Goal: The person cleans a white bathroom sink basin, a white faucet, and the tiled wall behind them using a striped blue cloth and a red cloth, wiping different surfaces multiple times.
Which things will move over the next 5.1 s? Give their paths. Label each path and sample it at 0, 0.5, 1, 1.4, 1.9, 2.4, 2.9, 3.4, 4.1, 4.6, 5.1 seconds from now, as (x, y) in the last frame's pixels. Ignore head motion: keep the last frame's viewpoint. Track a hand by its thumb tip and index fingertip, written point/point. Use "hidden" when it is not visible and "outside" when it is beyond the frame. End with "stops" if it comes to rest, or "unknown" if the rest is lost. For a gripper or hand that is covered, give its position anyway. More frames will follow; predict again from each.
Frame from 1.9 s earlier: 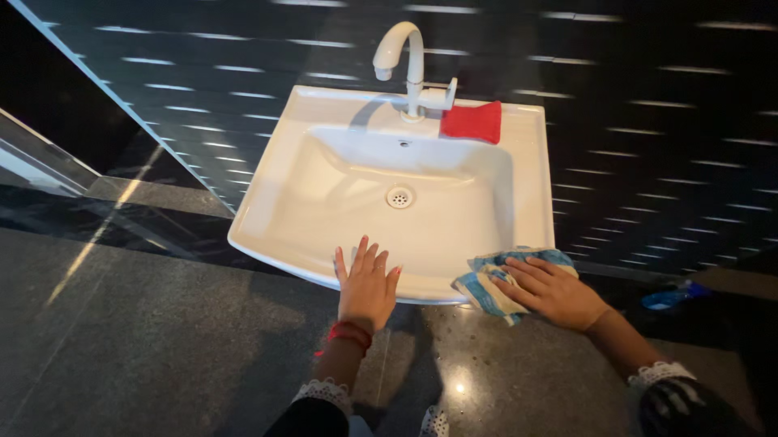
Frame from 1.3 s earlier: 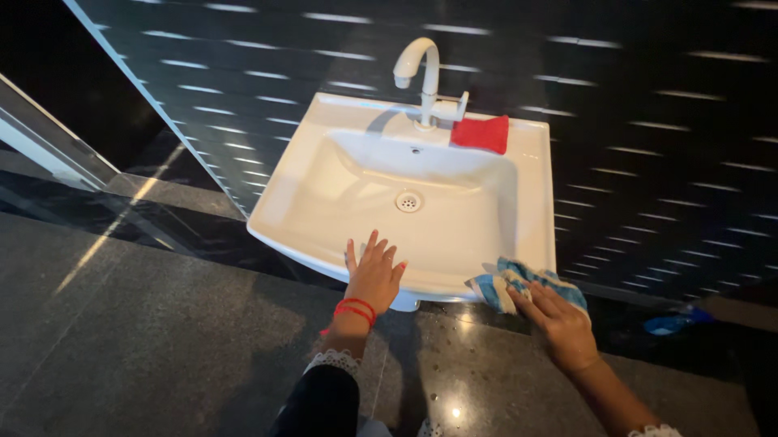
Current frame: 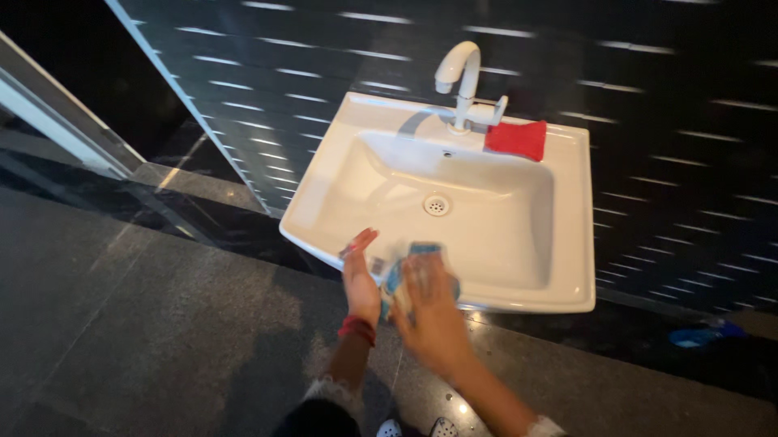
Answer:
blue and white striped cloth: (416, 279) (451, 301) (514, 298) (515, 244) (535, 277) (550, 214) (583, 210) (490, 259) (501, 235) (461, 267) (579, 206)
left hand: (360, 247)/(378, 235) (398, 270)/(399, 261) (412, 286)/(411, 265) (417, 285)/(416, 265) (420, 286)/(418, 266) (413, 283)/(413, 265) (410, 282)/(413, 268) (413, 280)/(416, 267) (397, 255)/(403, 249) (402, 265)/(402, 262) (400, 247)/(390, 248)
right hand: (405, 302)/(429, 265) (465, 304)/(448, 267) (532, 315)/(502, 276) (506, 280)/(525, 238) (529, 290)/(547, 263) (553, 220)/(578, 200) (599, 189)/(597, 206) (491, 264)/(494, 240) (497, 232)/(490, 242) (466, 266)/(457, 268) (587, 191)/(589, 185)

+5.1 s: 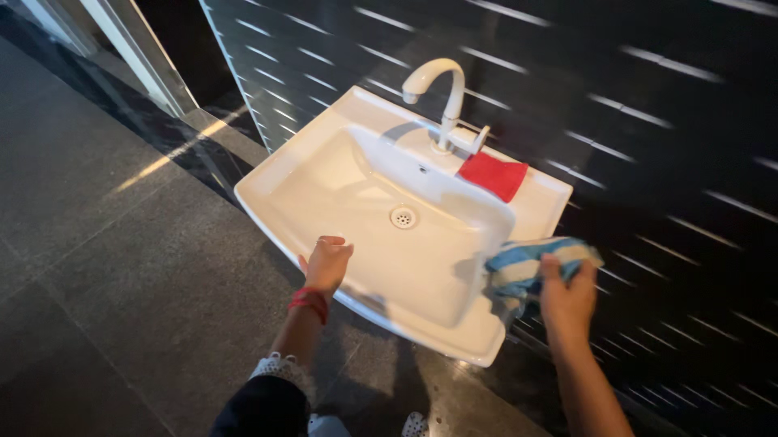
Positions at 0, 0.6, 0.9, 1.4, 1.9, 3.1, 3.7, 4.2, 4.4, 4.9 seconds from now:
blue and white striped cloth: (532, 267) (505, 248) (514, 205) (550, 188) (496, 165) (486, 164) (448, 174) (478, 133) (474, 143) (477, 148)
red cloth pad: (492, 175) (492, 175) (486, 157) (470, 168) (412, 182) (403, 174) (391, 180) (394, 172) stops
left hand: (355, 247)/(348, 244) (471, 195)/(451, 193) (478, 174)/(454, 158) (456, 175)/(451, 177) (389, 188)/(390, 187) (379, 179)/(384, 179) (371, 185)/(374, 184) (373, 179)/(377, 177) stops
right hand: (542, 254)/(553, 250) (482, 270)/(529, 247) (500, 224)/(542, 205) (530, 203)/(568, 187) (473, 176)/(501, 159) (461, 175)/(485, 165) (459, 201)/(445, 174) (469, 145)/(483, 119) (469, 150)/(480, 132) (466, 157)/(473, 144)

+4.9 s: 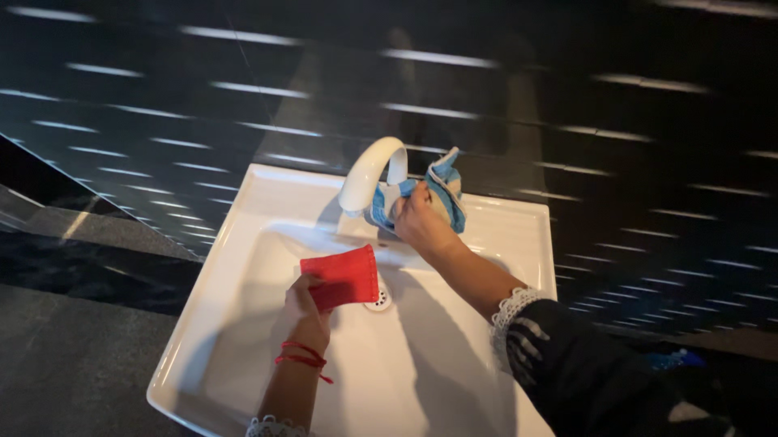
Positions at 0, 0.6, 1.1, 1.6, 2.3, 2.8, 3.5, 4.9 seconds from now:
blue and white striped cloth: (423, 199) (410, 256) (441, 183) (452, 228) (359, 171) (353, 148) (360, 160) (386, 163)
red cloth pad: (340, 277) (345, 278) (362, 270) (351, 277) (327, 279) (322, 273) (311, 273) (314, 249)
left hand: (315, 276)/(316, 274) (317, 279)/(321, 274) (334, 269)/(337, 270) (329, 280)/(329, 277) (304, 272)/(304, 263) (298, 283)/(298, 278) (288, 277)/(290, 266) (290, 254)/(294, 237)
right hand: (414, 212)/(417, 196) (416, 258)/(428, 248) (430, 193)/(448, 195) (449, 200)/(453, 216) (341, 240)/(329, 216) (364, 146)/(362, 148) (375, 150)/(362, 145) (394, 132)/(371, 143)

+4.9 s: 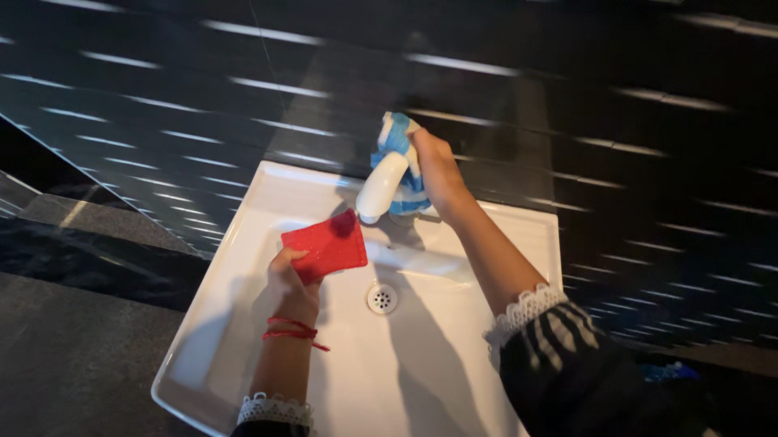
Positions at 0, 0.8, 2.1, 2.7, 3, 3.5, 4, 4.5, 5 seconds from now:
blue and white striped cloth: (404, 164) (371, 191) (369, 179) (416, 172) (417, 171) (398, 169) (374, 166) (420, 172) (379, 172)
red cloth pad: (325, 248) (325, 245) (306, 266) stops
left hand: (300, 252)/(304, 234) (305, 216)/(303, 206) (318, 223)/(310, 210) (311, 230)/(308, 202) (314, 227)/(310, 204) (315, 224)/(306, 220) (313, 226)/(310, 204) stops
right hand: (414, 133)/(389, 143) (371, 203)/(368, 182) (360, 192)/(373, 167) (436, 135)/(407, 149) (441, 142)/(412, 147) (359, 235)/(361, 211) (379, 170)/(385, 161) (439, 133)/(408, 151) (381, 190)/(385, 174)

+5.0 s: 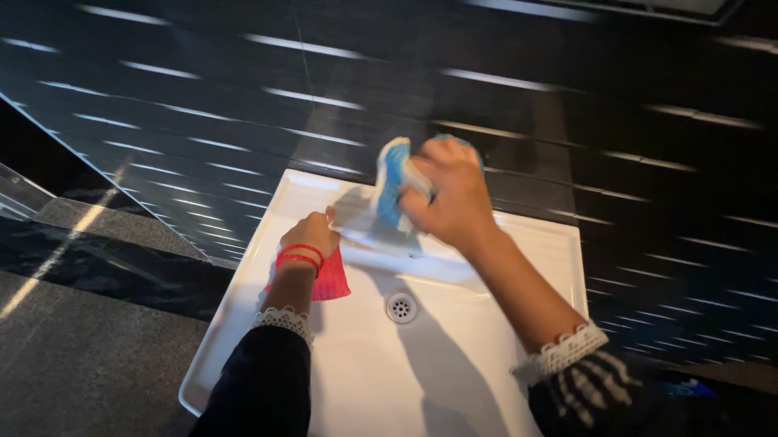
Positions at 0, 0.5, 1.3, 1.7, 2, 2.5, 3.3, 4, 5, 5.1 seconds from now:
blue and white striped cloth: (405, 180) (398, 190) (448, 195) (452, 202) (453, 226) (453, 202) (441, 151) (421, 169) (436, 184) (436, 197)
right hand: (406, 197)/(410, 182) (391, 204)/(400, 190) (435, 223)/(444, 201) (448, 226)/(453, 197) (440, 220)/(453, 208) (453, 225)/(451, 203) (434, 173)/(442, 149) (437, 180)/(430, 153) (433, 186)/(438, 161) (426, 191)/(431, 170)

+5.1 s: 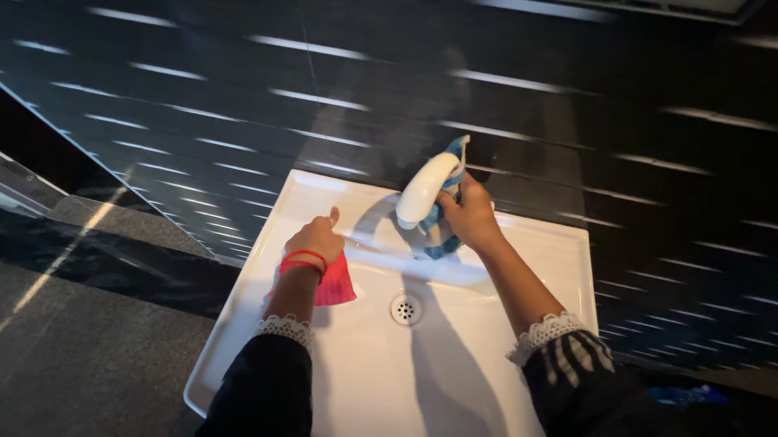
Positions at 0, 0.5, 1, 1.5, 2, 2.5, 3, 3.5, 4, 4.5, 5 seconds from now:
blue and white striped cloth: (446, 200) (427, 192) (415, 188) (449, 227) (464, 239) (486, 220) (471, 221) (534, 243) (468, 230) (490, 231) (461, 233)
right hand: (436, 194)/(441, 173) (423, 197)/(412, 177) (430, 188)/(415, 168) (454, 251)/(449, 214) (481, 255)/(478, 213) (465, 224)/(463, 194) (457, 221)/(457, 208) (549, 235)/(541, 229) (478, 205)/(492, 216) (486, 209)/(488, 199) (481, 207)/(492, 217)

